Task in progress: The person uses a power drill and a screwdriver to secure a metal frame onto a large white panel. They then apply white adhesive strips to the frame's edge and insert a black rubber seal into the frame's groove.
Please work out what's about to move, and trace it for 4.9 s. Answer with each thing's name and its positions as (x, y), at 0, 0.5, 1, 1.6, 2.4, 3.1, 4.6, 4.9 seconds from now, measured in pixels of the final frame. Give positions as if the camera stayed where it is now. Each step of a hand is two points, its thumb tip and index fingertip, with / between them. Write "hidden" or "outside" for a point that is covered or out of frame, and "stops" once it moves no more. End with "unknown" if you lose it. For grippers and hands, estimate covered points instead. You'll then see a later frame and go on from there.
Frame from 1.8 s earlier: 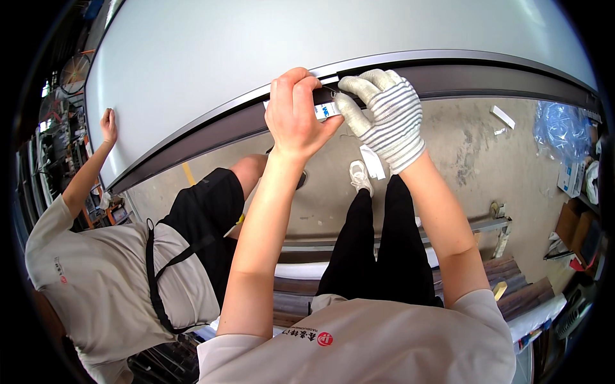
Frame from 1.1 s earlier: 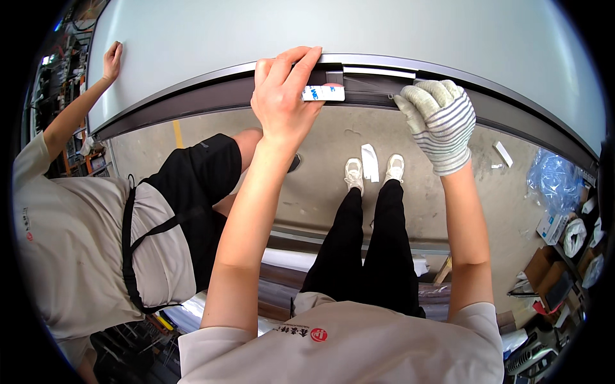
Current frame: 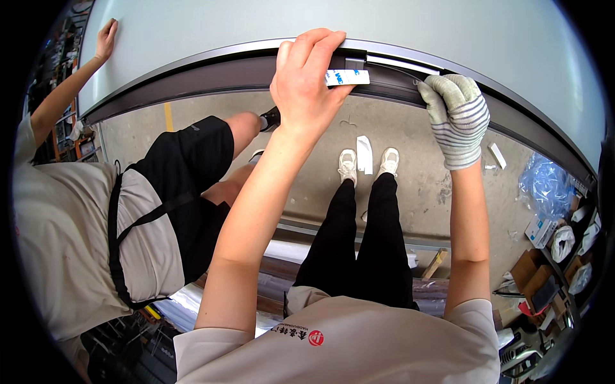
white 3M sticker backing strip: (343, 77) (345, 72) (349, 65) (358, 66) (349, 68) (382, 75) (401, 128) (397, 123)
long thin grey adhesive strip: (394, 69) (394, 64) (398, 62) (406, 66) (408, 72) stops
left hand: (350, 73)/(343, 36) (349, 69)/(344, 34) (350, 60)/(343, 34) (385, 62)/(340, 36) (365, 63)/(336, 33) (389, 68)/(388, 40) (407, 92)/(416, 75) (401, 83)/(411, 72)
right hand: (419, 85)/(429, 82) (420, 81)/(429, 78) (420, 79)/(430, 77) (416, 74)/(425, 79) (465, 83)/(492, 93) (443, 85)/(454, 87) (443, 90)/(454, 91) (441, 90)/(453, 91)

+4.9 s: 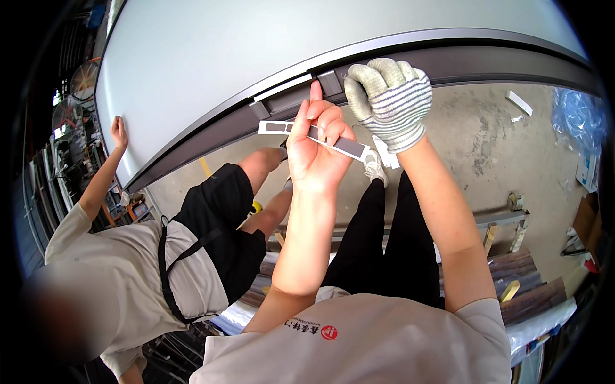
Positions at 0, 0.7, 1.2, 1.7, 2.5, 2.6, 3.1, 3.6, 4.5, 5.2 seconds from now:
white 3M sticker backing strip: (316, 134) (314, 135) (320, 130) (320, 149) (315, 137) (320, 141) (316, 152) (267, 127) (271, 114) (282, 106)
long thin grey adhesive strip: (290, 92) (290, 92) (290, 92) (290, 92) (290, 92) (290, 92) (306, 97) (288, 100) (289, 96) (295, 93)
left hand: (302, 100)/(310, 83) (304, 102)/(318, 84) (307, 98)/(319, 82) (311, 113)/(318, 110) (304, 106)/(325, 87) (308, 108)/(325, 91) (310, 120)/(325, 109) (273, 107)/(254, 93) (286, 94)/(257, 96) (288, 90)/(269, 83)
right hand: (352, 79)/(359, 74) (342, 84)/(338, 76) (340, 86)/(337, 76) (314, 93)/(324, 82) (351, 107)/(356, 97) (346, 104)/(352, 93) (321, 102)/(330, 85) (318, 104)/(316, 98) (314, 96)/(319, 90) (309, 94)/(328, 78)

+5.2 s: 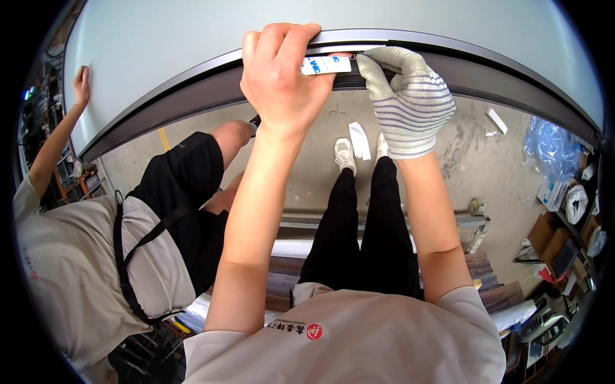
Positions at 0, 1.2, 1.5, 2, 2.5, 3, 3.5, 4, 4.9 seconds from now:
white 3M sticker backing strip: (323, 65) (317, 65) (256, 94) (330, 247) (279, 330) (241, 326) (186, 300) (140, 260) (102, 222)
left hand: (331, 50)/(319, 33) (327, 53)/(303, 42) (325, 56)/(298, 36) (334, 250)/(355, 247) (277, 329)/(271, 325) (240, 330)/(244, 322) (179, 301)/(185, 298) (141, 264)/(143, 262) (104, 223)/(106, 221)
right hand: (359, 61)/(387, 51) (416, 198)/(427, 199) (449, 203)/(455, 200) (351, 255)/(343, 240) (232, 302)/(217, 304) (160, 276)/(140, 277) (170, 301)/(165, 293) (135, 261)/(132, 258) (98, 222)/(99, 219)

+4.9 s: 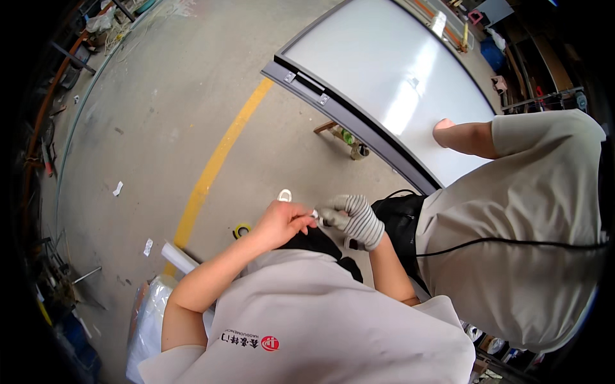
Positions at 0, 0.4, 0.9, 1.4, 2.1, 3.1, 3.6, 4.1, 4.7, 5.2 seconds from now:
white 3M sticker backing strip: (315, 215) (294, 167) (261, 139) (255, 143) (261, 148) (264, 112) (266, 103) (261, 105) (270, 95) (234, 119)
long thin grey adhesive strip: hidden hidden hidden hidden hidden hidden hidden hidden (264, 104) (285, 98)
left hand: (308, 218)/(312, 218) (290, 170)/(295, 173) (255, 140)/(259, 146) (249, 143)/(251, 148) (256, 148)/(257, 154) (261, 116)/(278, 93) (254, 110)/(269, 91) (253, 108)/(255, 107) (268, 96)/(269, 101) (229, 130)/(237, 111)
right hand: (323, 213)/(319, 209) (334, 114)/(335, 110) (330, 130)/(327, 112) (329, 123)/(326, 110) (329, 122)/(327, 111) (272, 117)/(276, 107) (294, 92)/(292, 83) (284, 97)/(290, 86) (265, 112)/(271, 100) (302, 101)/(311, 93)

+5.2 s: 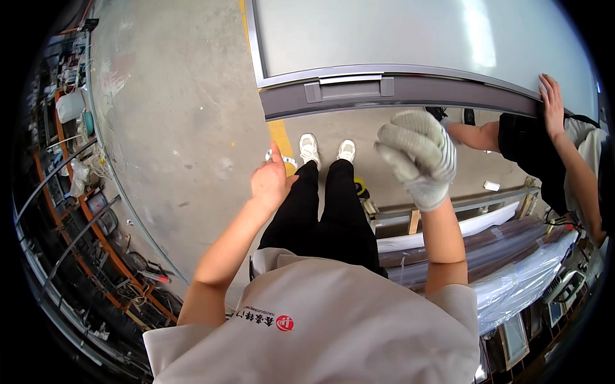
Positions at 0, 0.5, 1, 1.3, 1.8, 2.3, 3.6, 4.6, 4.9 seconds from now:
long thin grey adhesive strip: (333, 130) (344, 93) (341, 88) (339, 84) (344, 82) (345, 82) hidden hidden hidden
left hand: (290, 175)/(276, 149) (316, 102)/(304, 65) (320, 90)/(306, 68) (321, 91)/(307, 69) (331, 83)/(306, 69) (337, 83)/(305, 72) (348, 77)/(333, 61) unknown
right hand: (376, 148)/(383, 131) (368, 94)/(371, 89) (363, 92)/(365, 86) (360, 90)/(362, 85) (361, 89)/(362, 84) (355, 85)/(373, 79) (385, 206)/(388, 203) (392, 187)/(392, 173) (379, 171)/(383, 158)

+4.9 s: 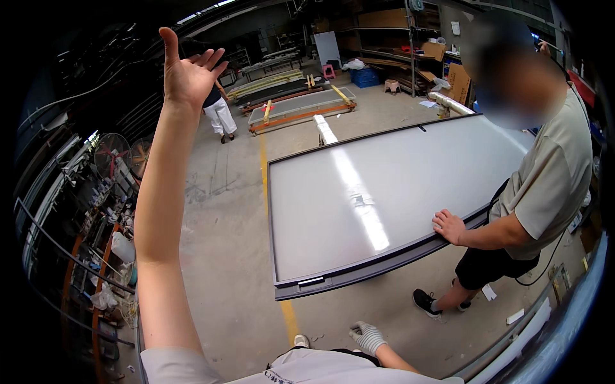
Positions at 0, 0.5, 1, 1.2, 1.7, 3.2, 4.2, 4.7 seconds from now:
dark metal outer door frame: (404, 257) (221, 40) (256, 35) (254, 47) (257, 66) (311, 84) (315, 118) (308, 126)
left hand: (164, 34)/(199, 55) (200, 20)/(212, 23) (221, 35)/(227, 32) (222, 47)/(229, 43) (230, 68)/(240, 66) (248, 90)/(256, 91) (263, 126)/(269, 127) (265, 135)/(272, 138)
right hand: (348, 332)/(352, 327) (326, 295)/(333, 292) (321, 300)/(324, 289) (323, 300)/(323, 288) (323, 305)/(327, 302) (316, 307)/(320, 314) (320, 328)/(324, 331) (301, 179)/(307, 177)

